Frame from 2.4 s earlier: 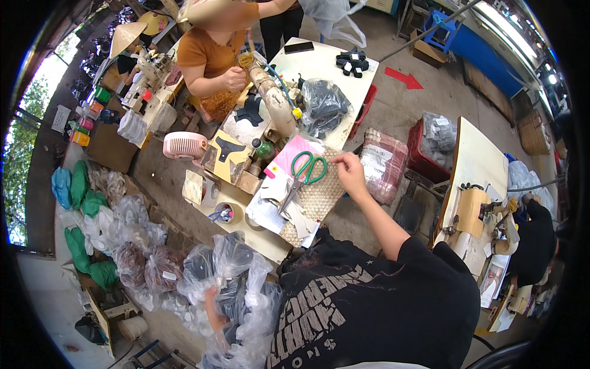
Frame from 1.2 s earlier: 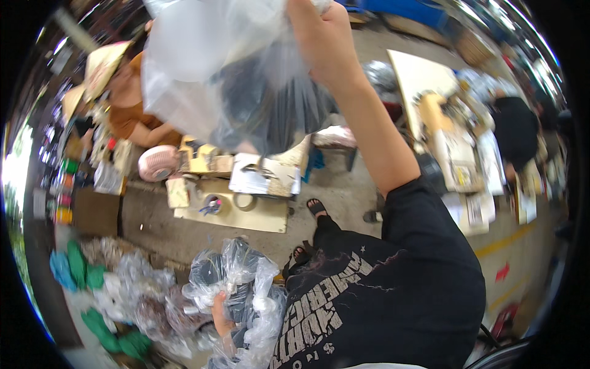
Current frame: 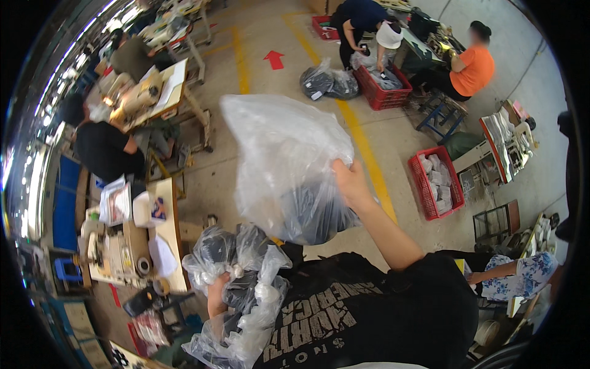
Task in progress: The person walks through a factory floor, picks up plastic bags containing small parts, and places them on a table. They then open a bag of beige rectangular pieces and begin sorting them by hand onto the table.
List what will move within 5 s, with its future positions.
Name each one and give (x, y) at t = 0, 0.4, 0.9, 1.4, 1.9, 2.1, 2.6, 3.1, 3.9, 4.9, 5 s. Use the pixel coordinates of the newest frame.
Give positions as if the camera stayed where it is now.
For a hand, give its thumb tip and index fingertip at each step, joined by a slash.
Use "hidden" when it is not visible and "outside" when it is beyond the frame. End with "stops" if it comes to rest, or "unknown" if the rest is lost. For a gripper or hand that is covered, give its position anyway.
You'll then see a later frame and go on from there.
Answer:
bunch of small knotted plastic bags with dark parts: (238, 291) (254, 162) (264, 75) (253, 33) (251, 12) (253, 2) outside outside outside outside outside
large translucent carrier bag with dark parts: (290, 171) (359, 159) (377, 162) (322, 63) (324, 60) (312, 42) (300, 21) (299, 13) (300, 1) outside outside
left hand: (225, 275)/(227, 268) (252, 145)/(254, 145) (265, 66)/(266, 71) (254, 28)/(253, 32) (251, 9)/(251, 11) outside/(253, 2) outside outside outside outside outside
right hand: (331, 163)/(326, 160) (365, 170)/(367, 178) (368, 151)/(375, 160) (329, 64)/(335, 71) (313, 54)/(316, 61) (307, 36)/(311, 41) (297, 19)/(299, 22) (296, 9)/(297, 11) outside outside outside

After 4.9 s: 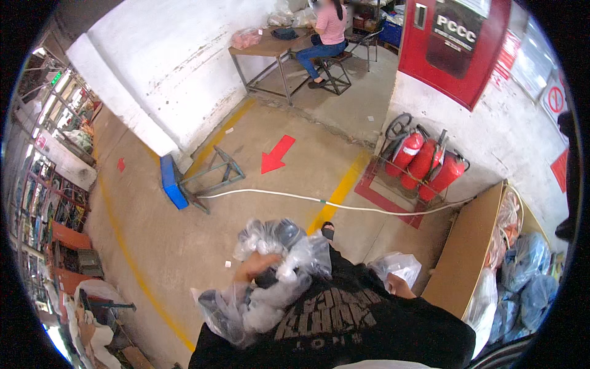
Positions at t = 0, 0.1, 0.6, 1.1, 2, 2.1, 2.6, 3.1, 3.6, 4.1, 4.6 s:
bunch of small knotted plastic bags with dark parts: (272, 272) (272, 240) (276, 129) (279, 84) (272, 45) (272, 45) (271, 47) (265, 37) (258, 30) (258, 34) (270, 37)
large translucent carrier bag with dark parts: (395, 269) (396, 247) (351, 149) (357, 107) (331, 47) (331, 51) (329, 47) (331, 50) (334, 49) stops
left hand: (279, 257)/(279, 253) (279, 220)/(277, 214) (279, 100)/(278, 103) (284, 58)/(280, 62) (271, 26)/(271, 29) (272, 27)/(271, 29) (269, 27)/(266, 29) (261, 17)/(253, 17) (258, 11)/(251, 11) (263, 16)/(260, 19) (283, 21)/(283, 19)
right hand: (386, 283)/(385, 283) (384, 258)/(382, 259) (350, 146)/(350, 149) (353, 106)/(351, 109) (333, 43)/(332, 48) (334, 46)/(333, 50) (333, 44)/(334, 47) (338, 45)/(338, 50) (340, 46)/(337, 50) stops

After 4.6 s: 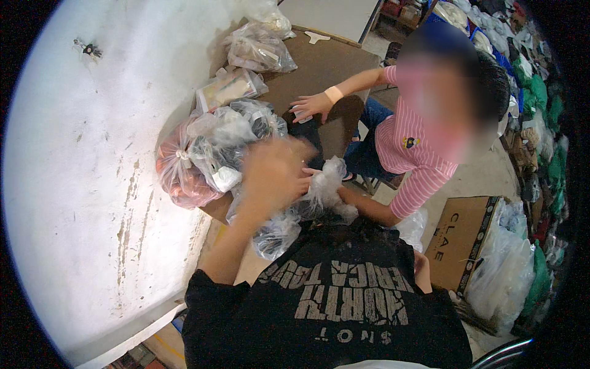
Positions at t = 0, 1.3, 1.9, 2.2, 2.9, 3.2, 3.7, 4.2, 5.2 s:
large translucent carrier bag with dark parts: (412, 229) (349, 205) (243, 100) (236, 121) stops
left hand: (297, 179)/(293, 160) (284, 266)/(267, 255) (280, 276)/(276, 267) (296, 263)/(289, 258) (456, 233)/(454, 225) (486, 164)/(483, 160) unknown
right hand: (420, 254)/(409, 249) (389, 234)/(386, 234) (231, 83)/(230, 91) (317, 221)/(310, 210) (459, 243)/(456, 246) (465, 211)/(460, 212) (481, 189)/(478, 190) (488, 106)/(487, 108) (463, 15)/(462, 17)

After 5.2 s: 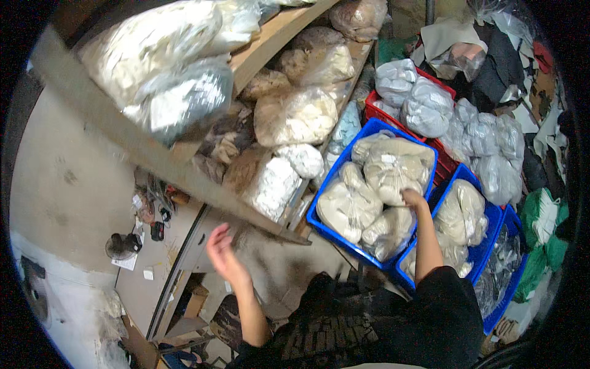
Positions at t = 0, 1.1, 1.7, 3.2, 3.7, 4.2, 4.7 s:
clear bag of beige rectangular pieces: (295, 116) hidden (300, 91) (264, 259) (242, 252) (230, 268) (174, 292)
black metal-framed chair: (229, 319) hidden hidden (295, 339) (330, 345) (339, 343) (303, 353)
left hand: (229, 243)/(222, 232) (204, 193)/(185, 195) (202, 221)/(191, 207) outside outside (377, 368)/outside (276, 319)/(275, 317)
right hand: (398, 192)/(398, 195) (260, 82)/(266, 73) (313, 87)/(308, 69) (266, 243)/(256, 228) (244, 242)/(233, 231) (228, 256)/(214, 248) (173, 289)/(163, 284)

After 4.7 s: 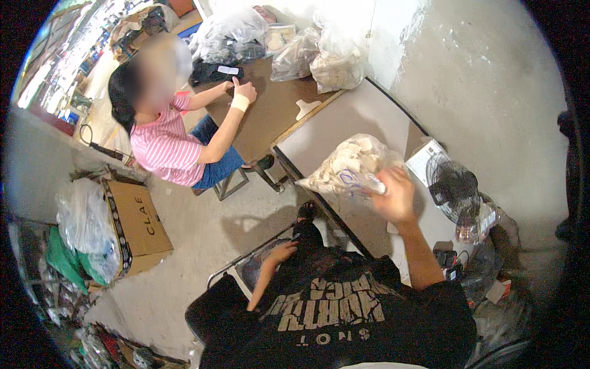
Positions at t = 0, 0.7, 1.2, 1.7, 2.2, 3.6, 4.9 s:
clear bag of beige rectangular pieces: (355, 168) (345, 160) (347, 163) stops
dark smartphone: hidden hidden hidden hidden hidden (291, 205) (389, 230)
left hand: (296, 248)/(297, 242) (276, 225)/(278, 219) (277, 223)/(275, 224) (282, 238)/(283, 235) (269, 240)/(276, 232) (284, 220)/(279, 217) (359, 173)/(361, 148)
right hand: (367, 190)/(377, 181) (345, 184)/(352, 171) (374, 181)/(380, 173) (360, 240)/(353, 238) (355, 215)/(360, 219) (349, 219)/(344, 218) (401, 224)/(400, 226)

